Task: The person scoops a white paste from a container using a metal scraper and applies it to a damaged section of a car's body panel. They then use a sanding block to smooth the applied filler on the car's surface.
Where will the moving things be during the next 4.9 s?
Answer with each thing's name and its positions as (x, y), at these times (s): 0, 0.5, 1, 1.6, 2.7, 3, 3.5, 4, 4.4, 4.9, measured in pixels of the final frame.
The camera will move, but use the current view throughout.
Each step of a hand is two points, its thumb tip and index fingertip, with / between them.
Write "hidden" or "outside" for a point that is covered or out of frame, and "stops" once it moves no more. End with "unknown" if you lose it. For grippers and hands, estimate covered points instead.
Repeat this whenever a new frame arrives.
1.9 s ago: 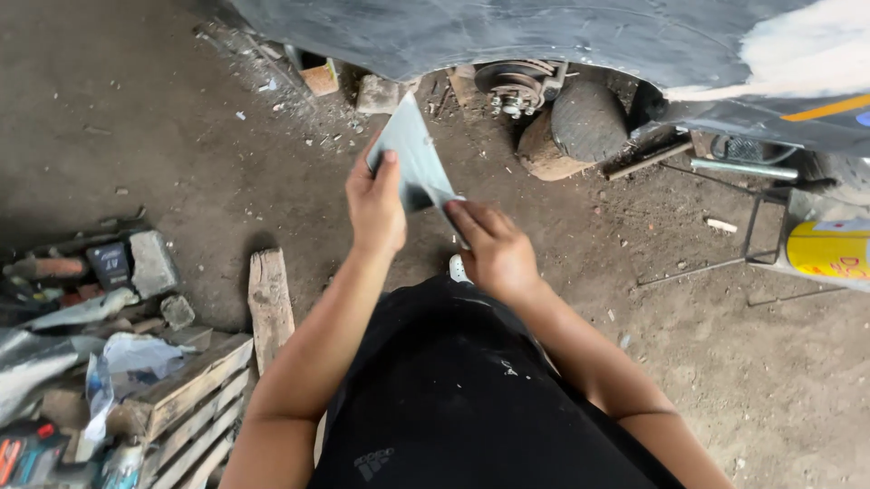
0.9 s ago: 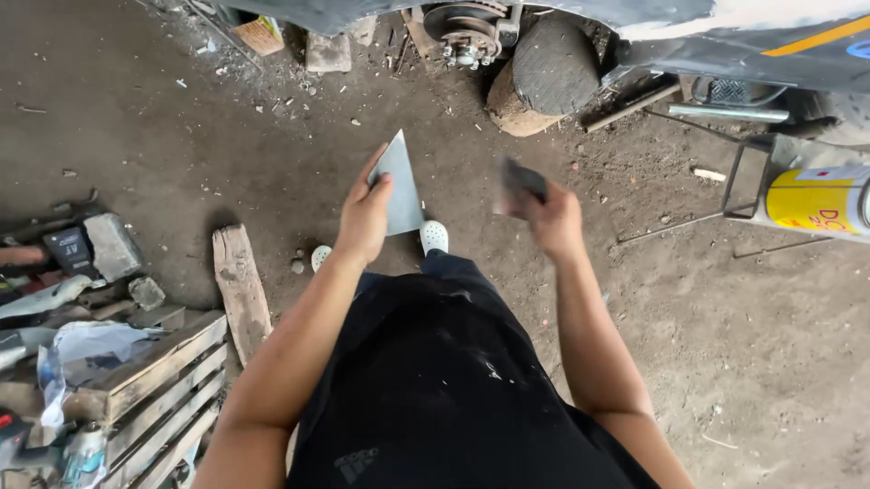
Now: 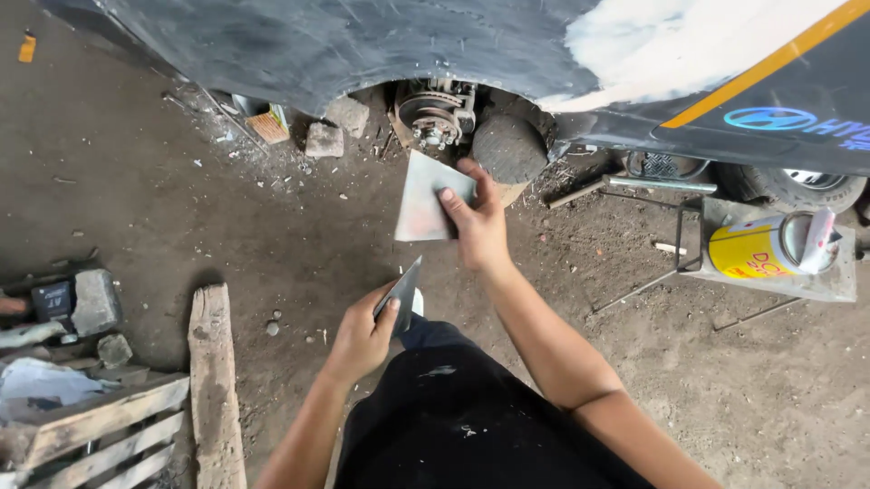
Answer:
plain gray metal scraper: (401, 295) (389, 291) (505, 322) (635, 231) (591, 191) (551, 216) (593, 214) (514, 284) (544, 288) (511, 314)
pink-stained metal scraper: (431, 198) (461, 325) (526, 358) (592, 257) (542, 170) (484, 221) (565, 197) (502, 258) (497, 261) (494, 244)
left hand: (396, 300)/(399, 282) (392, 303)/(383, 286) (501, 302)/(496, 267) (522, 248)/(514, 267) (594, 291)/(543, 213) (517, 209)/(514, 193) (542, 265)/(521, 236) (519, 283)/(501, 215) (516, 290)/(492, 230) (452, 233)/(506, 215)
right hand: (440, 196)/(446, 177) (463, 323)/(456, 304) (514, 335)/(508, 331) (653, 243)/(607, 221) (606, 192)/(567, 179) (579, 224)/(542, 203) (611, 219)/(577, 204) (528, 288)/(522, 258) (543, 297)/(525, 277) (509, 311)/(505, 280)

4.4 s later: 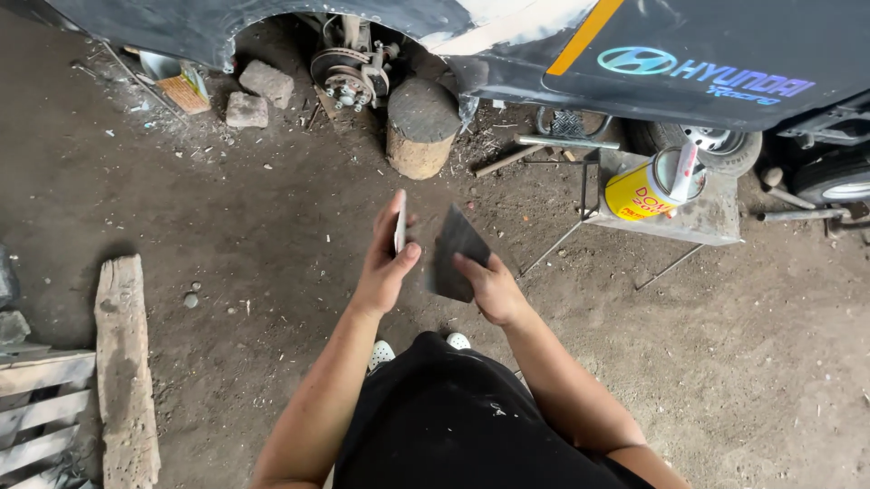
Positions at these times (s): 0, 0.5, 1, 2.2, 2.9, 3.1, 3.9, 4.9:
plain gray metal scraper: (457, 254) (413, 272) (453, 202) (420, 219) (434, 274) (436, 270) (487, 290) (449, 194)
pink-stained metal scraper: (401, 224) (408, 216) (419, 244) (392, 233) (372, 220) (433, 238) (481, 246) (510, 184)
left hand: (418, 249)/(398, 197) (361, 204)/(421, 189) (431, 241)/(426, 217) (404, 232)/(391, 209) (374, 227)/(368, 224) (426, 243)/(427, 239) (428, 249)/(424, 246) (511, 252)/(481, 208)
right hand: (454, 261)/(441, 246) (411, 269)/(406, 240) (451, 215)/(446, 221) (419, 239)/(420, 235) (444, 261)/(433, 239) (438, 268)/(430, 254) (491, 262)/(484, 259) (523, 200)/(492, 184)

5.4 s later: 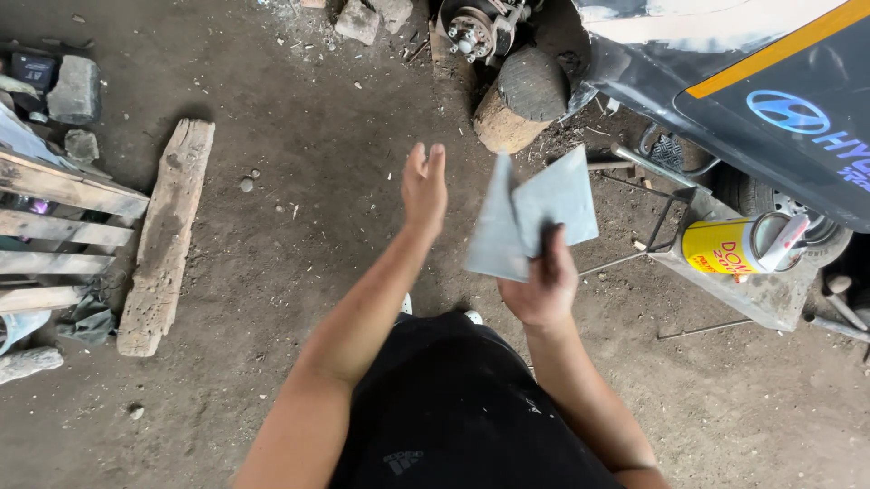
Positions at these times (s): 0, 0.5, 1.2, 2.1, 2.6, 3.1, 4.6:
plain gray metal scraper: (499, 227) (544, 166) (566, 212) (665, 261) (715, 212) (699, 235) (606, 247)
pink-stained metal scraper: (557, 201) (612, 155) (627, 187) (724, 249) (760, 202) (743, 215) (675, 248)
left hand: (457, 151)/(417, 147) (587, 315)/(571, 254) (547, 220)/(510, 173) (700, 259)/(699, 236) (636, 217)/(624, 202) (600, 229)/(580, 212) (610, 272)/(600, 259)
right hand: (559, 226)/(521, 199) (591, 186)/(568, 186) (625, 206)/(606, 199) (711, 268)/(695, 251) (777, 218)/(740, 201) (757, 233)/(718, 224) (698, 257)/(676, 248)

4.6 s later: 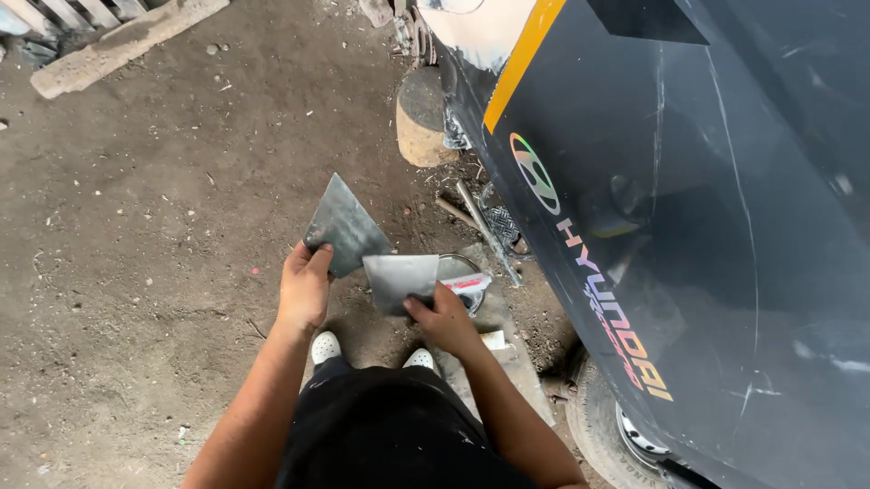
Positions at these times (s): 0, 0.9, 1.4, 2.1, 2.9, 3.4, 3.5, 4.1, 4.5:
plain gray metal scraper: (344, 228) (394, 279) (378, 266) (368, 214) (384, 258) (403, 313) (413, 316) (431, 324) (450, 337)
pink-stained metal scraper: (401, 281) (488, 243) (460, 257) (378, 244) (488, 279) (456, 365) (462, 363) (495, 352) (518, 372)
round metal can lid: (459, 283) (459, 283) (459, 283) (459, 283) (459, 283) (461, 277) (465, 277) (480, 283) (511, 293)
white tube with red print: (465, 284) (465, 284) (465, 284) (465, 284) (465, 284) (465, 276) (471, 275) (488, 279) (520, 289)
left hand: (328, 245)/(335, 235) (392, 295)/(383, 292) (379, 272)/(360, 273) (358, 231)/(363, 233) (360, 268)/(378, 252) (428, 271)/(422, 261) (433, 271)/(430, 269) (442, 271)/(441, 275) (466, 279)/(466, 282)
right hand: (408, 299)/(407, 287) (506, 259)/(497, 254) (477, 272)/(465, 272) (402, 271)/(394, 245) (522, 305)/(531, 295) (482, 323)/(492, 318) (485, 320)/(494, 314) (505, 306)/(508, 315) (533, 325)/(535, 330)

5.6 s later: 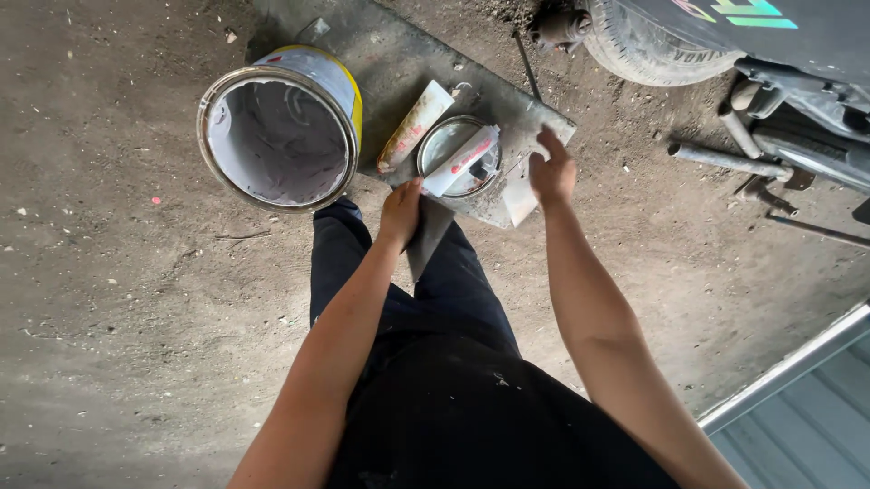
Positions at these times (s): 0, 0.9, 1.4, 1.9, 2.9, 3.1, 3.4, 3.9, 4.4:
plain gray metal scraper: (428, 235) (301, 262) (203, 186) (90, 153) (34, 4) outside outside outside outside
pink-stained metal scraper: (519, 193) (496, 279) (278, 197) (296, 142) hidden hidden hidden (127, 59) (120, 55)
round metal can lid: (459, 158) (333, 128) stops
white tube with red print: (461, 160) (328, 131) stops
yellow can of body filler: (283, 129) (283, 129) (283, 129) (283, 129) (163, 75) (154, 62) (140, 54) (127, 40) (120, 38)
left hand: (417, 180)/(422, 190) (279, 216)/(283, 230) (158, 175)/(142, 139) (49, 171)/(62, 152) (30, 40)/(62, 33) (16, 27)/(46, 23) (6, 26)/(43, 20) outside/(49, 17) (2, 19)/(56, 11)
right hand: (537, 156)/(539, 128) (493, 264)/(499, 249) (338, 218)/(312, 215) (332, 161)/(336, 134) (158, 79)/(178, 80) (179, 86)/(190, 94) (147, 53)/(154, 54) (145, 25)/(143, 21) (158, 51)/(142, 50)

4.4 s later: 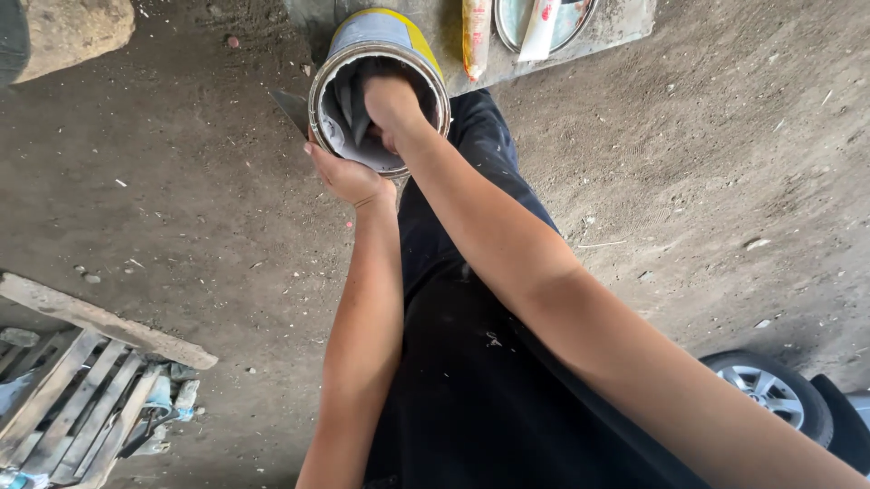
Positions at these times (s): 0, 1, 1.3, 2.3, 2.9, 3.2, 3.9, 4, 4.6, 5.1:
plain gray metal scraper: (292, 110) (288, 109) (290, 109) (289, 115) (259, 206) (266, 268) (282, 330) (288, 348) (251, 436) (244, 464)
pink-stained metal scraper: (353, 109) (347, 102) (348, 94) (365, 100) (414, 233) (421, 313) outside outside outside (309, 484)
yellow can of body filler: (379, 94) (386, 86) (389, 84) (381, 96) (370, 184) (370, 184) (370, 184) hidden hidden hidden
left hand: (304, 147)/(315, 111) (303, 146)/(316, 123) (308, 143)/(325, 134) (292, 143)/(317, 110) (261, 223)/(239, 219) (246, 283)/(208, 271) (223, 350)/(245, 303) (220, 366)/(249, 324) (201, 459)/(215, 417) (201, 483)/(204, 451)
right hand: (371, 80)/(359, 90) (361, 97)/(350, 91) (364, 88)/(354, 83) (393, 108)/(383, 97) (437, 230)/(424, 218) (448, 323)/(431, 287) outside outside outside (376, 462)/outside

